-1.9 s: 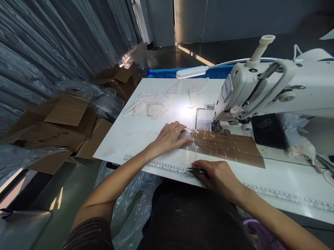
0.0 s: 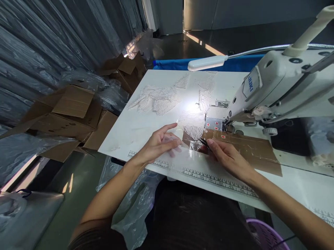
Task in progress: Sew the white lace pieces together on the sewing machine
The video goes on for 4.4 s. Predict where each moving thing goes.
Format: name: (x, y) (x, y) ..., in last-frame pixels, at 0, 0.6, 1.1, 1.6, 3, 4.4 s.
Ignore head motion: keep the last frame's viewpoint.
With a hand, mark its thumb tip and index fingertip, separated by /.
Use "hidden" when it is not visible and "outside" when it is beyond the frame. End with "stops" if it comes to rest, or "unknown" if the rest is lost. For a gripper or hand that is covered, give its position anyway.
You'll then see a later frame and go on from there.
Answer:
thread snips with blue handle: (205, 143) (202, 142) (233, 170) (225, 177) (209, 159) (208, 158)
white lace piece: (193, 128) (193, 128) (203, 152) (198, 148) (196, 181) (174, 182)
white lace piece: (206, 99) (206, 99) (206, 99) (206, 99) (197, 143) (192, 146)
left hand: (185, 144)/(180, 126) (178, 128)/(180, 122) (202, 149)/(203, 145) (208, 192)/(210, 180) (195, 165)/(190, 167) (179, 163)/(176, 145)
right hand: (205, 143)/(201, 154) (203, 143)/(196, 137) (221, 170)/(213, 161) (221, 173)/(232, 184) (213, 156)/(213, 171) (212, 161)/(209, 168)

